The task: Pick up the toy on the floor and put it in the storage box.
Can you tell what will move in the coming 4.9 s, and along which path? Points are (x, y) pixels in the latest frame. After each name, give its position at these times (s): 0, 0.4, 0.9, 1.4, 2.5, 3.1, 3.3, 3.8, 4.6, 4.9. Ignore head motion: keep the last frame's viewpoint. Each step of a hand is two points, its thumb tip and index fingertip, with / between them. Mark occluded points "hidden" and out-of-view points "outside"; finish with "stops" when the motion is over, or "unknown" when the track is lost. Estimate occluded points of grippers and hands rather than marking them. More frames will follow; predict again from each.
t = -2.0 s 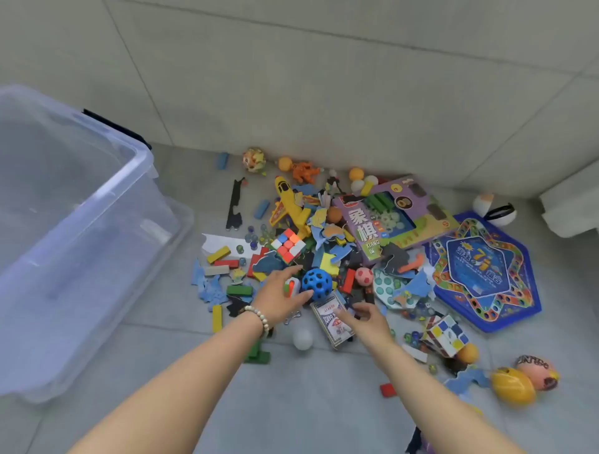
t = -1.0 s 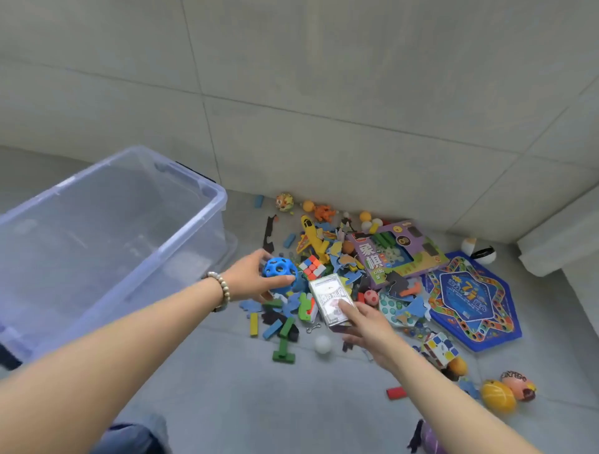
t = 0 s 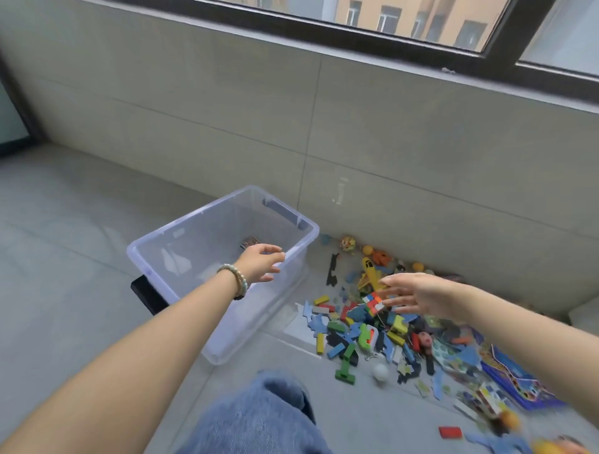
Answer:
blue ball with holes: (247, 280) (260, 291) stops
white ping-pong ball: (381, 373) (381, 373) (381, 373) (393, 376) (449, 404) (453, 407) (453, 398) (396, 283) hidden hidden
red wooden block: (450, 432) (450, 432) (450, 432) (449, 433) (433, 402) (432, 404) (434, 396) (358, 343) (252, 268) (252, 268)
purple mini basketball: outside outside outside outside outside outside outside (399, 302) (275, 260) (275, 260)
yellow-orange ping-pong ball: hidden hidden outside outside outside outside (519, 445) (418, 272) (260, 276) (208, 277)
left hand: (285, 255)/(283, 253) (366, 307)/(358, 304) (383, 366)/(389, 351) (404, 385)/(400, 373) (460, 383)/(466, 398) (464, 384)/(471, 401) (467, 377)/(472, 393) (416, 257)/(414, 270) (246, 238)/(251, 247) (324, 238)/(322, 240)
right hand: (382, 281)/(376, 283) (424, 323)/(419, 325) (432, 358)/(429, 356) (462, 424)/(464, 434) outside outside/(508, 446) (497, 437)/(517, 431) (418, 270)/(417, 260) (310, 227)/(298, 239) (375, 243)/(366, 251)

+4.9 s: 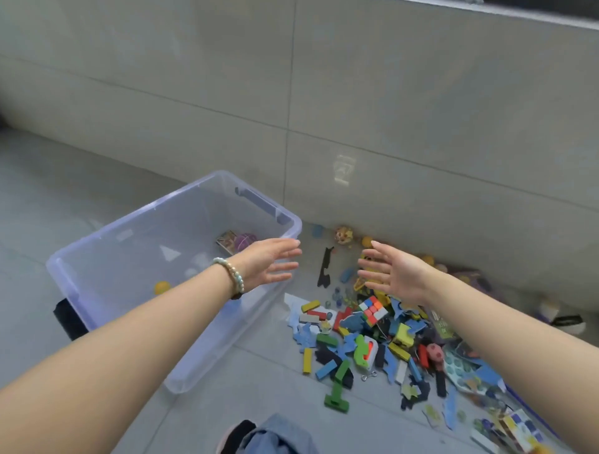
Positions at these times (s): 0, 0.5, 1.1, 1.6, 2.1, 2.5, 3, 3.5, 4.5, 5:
stickerless Rubik's cube: (373, 310) (373, 310) (369, 310) (370, 276) (218, 232) (225, 254) (232, 277) stops
yellow cube-shaped toy: (404, 335) (404, 335) (402, 338) (400, 289) (246, 240) (269, 268) stops
blue jigsaw piece: hidden hidden hidden (366, 295) (209, 247) (227, 268) stops
green and white toy: (365, 352) (365, 352) (365, 352) (365, 352) (365, 352) (365, 352) (365, 352) (365, 352) (372, 350) (301, 369)
yellow wooden block: (307, 360) (307, 360) (307, 360) (307, 360) (307, 360) (307, 360) (307, 360) (307, 360) (318, 352) (309, 384)
left hand: (299, 243)/(299, 244) (376, 316)/(355, 297) (380, 319)/(368, 300) (382, 281)/(378, 272) (227, 225)/(222, 231) (226, 244)/(222, 248) (251, 217)/(247, 224) (321, 318)/(305, 316) (322, 347)/(324, 344) (307, 356)/(306, 358)
right hand: (369, 245)/(359, 254) (408, 322)/(413, 319) (398, 337)/(404, 319) (409, 284)/(412, 271) (237, 226)/(248, 218) (262, 240)/(258, 236) (297, 228)/(284, 217) (340, 330)/(342, 318) (369, 343)/(379, 332) (333, 402)/(339, 358)

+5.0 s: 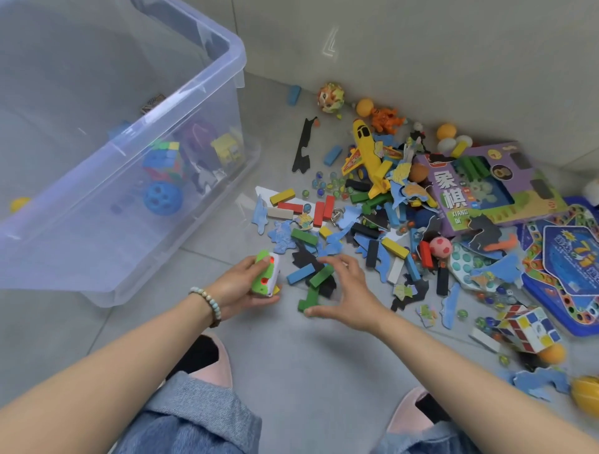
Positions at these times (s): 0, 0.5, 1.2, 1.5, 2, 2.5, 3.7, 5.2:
green and white toy: (266, 273) (254, 276) (269, 275) (256, 279) (252, 280) (257, 276) (129, 189) (129, 189)
yellow wooden block: (276, 290) (267, 293) (281, 290) (265, 292) (261, 295) (266, 291) (85, 218) (85, 218)
green wooden block: (321, 275) (320, 280) (256, 271) (247, 276) (241, 282) (246, 280) hidden hidden
black jigsaw piece: (307, 261) (307, 261) (307, 261) (307, 261) (308, 262) (317, 256) hidden (68, 179)
bunch of colored wooden blocks: hidden hidden (310, 303) (310, 303) (310, 303) (310, 303) (310, 303) (268, 228)
left hand: (272, 258)/(274, 260) (262, 265)/(263, 263) (258, 244)/(280, 264) (250, 245)/(263, 263) (252, 251)/(257, 261) (258, 245)/(263, 258) (85, 31)/(93, 25) (271, 203)/(280, 211)
right hand: (304, 310)/(315, 260) (305, 296)/(311, 273) (284, 264)/(296, 234) (291, 271)/(318, 245) (292, 266)/(327, 250) (301, 263)/(315, 260) (187, 77)/(193, 62) (304, 242)/(311, 216)

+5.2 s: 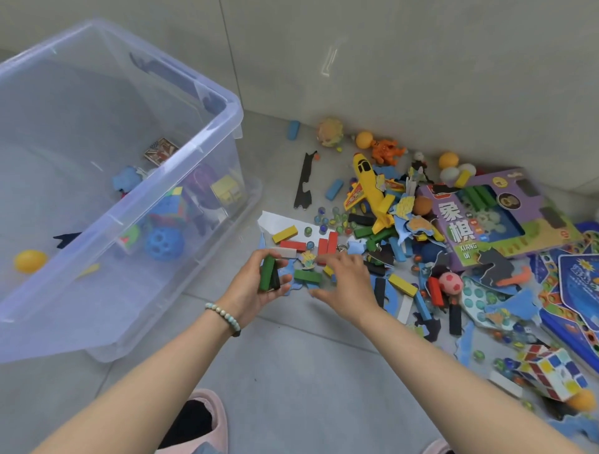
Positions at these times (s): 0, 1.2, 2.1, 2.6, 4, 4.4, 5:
bunch of colored wooden blocks: (270, 273) (271, 279) (274, 289) (276, 278) (248, 264) stops
yellow wooden block: (285, 234) (285, 234) (285, 234) (285, 234) (282, 237) (293, 237) (312, 238)
left hand: (273, 248)/(282, 256) (266, 250)/(283, 259) (269, 260)/(287, 267) (278, 250)/(288, 256) (239, 239)/(259, 251) (235, 237)/(255, 249) (236, 236)/(252, 250)
right hand: (308, 285)/(314, 256) (313, 268)/(314, 261) (312, 286)/(319, 284) (313, 250)/(321, 242) (279, 254)/(279, 225) (283, 254)/(290, 226) (292, 245)/(299, 227)

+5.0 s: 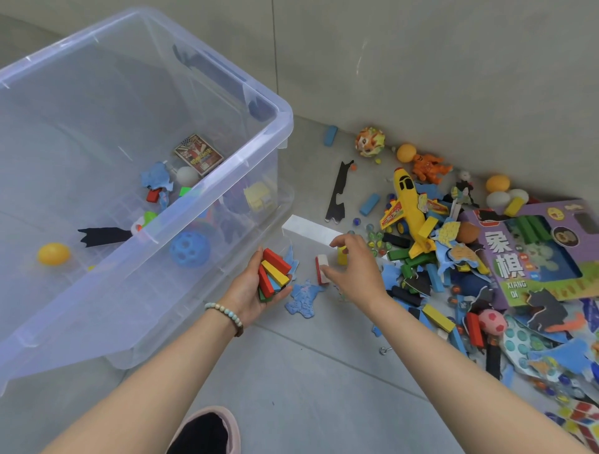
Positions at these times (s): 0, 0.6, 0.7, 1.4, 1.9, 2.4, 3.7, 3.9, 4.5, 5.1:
bunch of colored wooden blocks: (273, 274) (283, 281) (285, 282) (271, 283) (268, 282) (271, 284) (129, 200) (162, 211) (162, 193) (162, 193)
yellow wooden block: (343, 256) (338, 258) (338, 258) (333, 261) (326, 251) hidden (164, 163) (158, 234) hidden hidden
white wooden block: (324, 269) (296, 256) (293, 273) (308, 267) (316, 248) (356, 275) (174, 148) (166, 198) stops
red wooden block: (318, 271) (287, 254) (279, 274) (323, 287) (323, 287) (326, 289) (88, 107) hidden hidden hidden
left hand: (265, 248)/(278, 262) (275, 250)/(299, 258) (280, 247)/(306, 258) (262, 245)/(284, 261) (257, 245)/(279, 261) (265, 247)/(286, 262) (67, 149)/(81, 156) (98, 187)/(116, 192) (309, 234)/(310, 225) (315, 262)/(310, 267)
right hand: (322, 263)/(331, 243) (290, 263)/(298, 244) (284, 267)/(293, 247) (311, 259)/(328, 242) (313, 255)/(316, 244) (325, 281)/(331, 279) (98, 120)/(81, 128) (114, 143)/(136, 150) (355, 255)/(352, 242) (343, 281)/(347, 268)

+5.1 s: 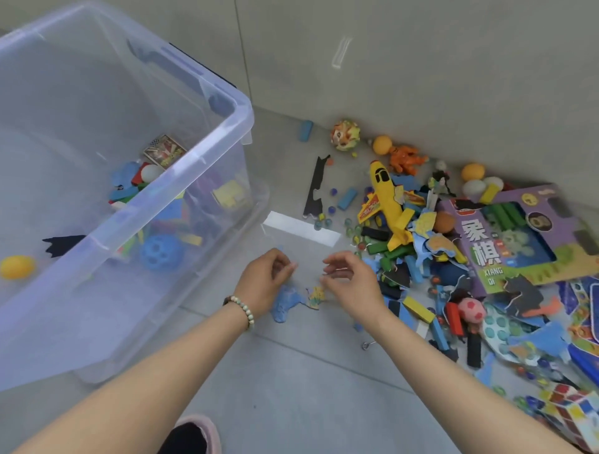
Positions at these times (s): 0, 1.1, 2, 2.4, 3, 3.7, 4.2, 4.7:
handful of glass marbles: hidden (290, 240) (320, 231) (280, 233) (283, 233) (300, 193) (38, 190) hidden
left hand: (293, 260)/(288, 265) (290, 225)/(302, 226) (321, 207)/(334, 206) (276, 210)/(289, 207) (279, 210)/(294, 212) (301, 156)/(308, 172) (33, 172)/(42, 170) (66, 143)/(94, 135)
right hand: (321, 278)/(324, 265) (336, 227)/(346, 228) (339, 192)/(320, 204) (308, 209)/(323, 199) (315, 218)/(323, 220) (347, 131)/(336, 140) (63, 140)/(18, 145) (246, 82)/(221, 87)

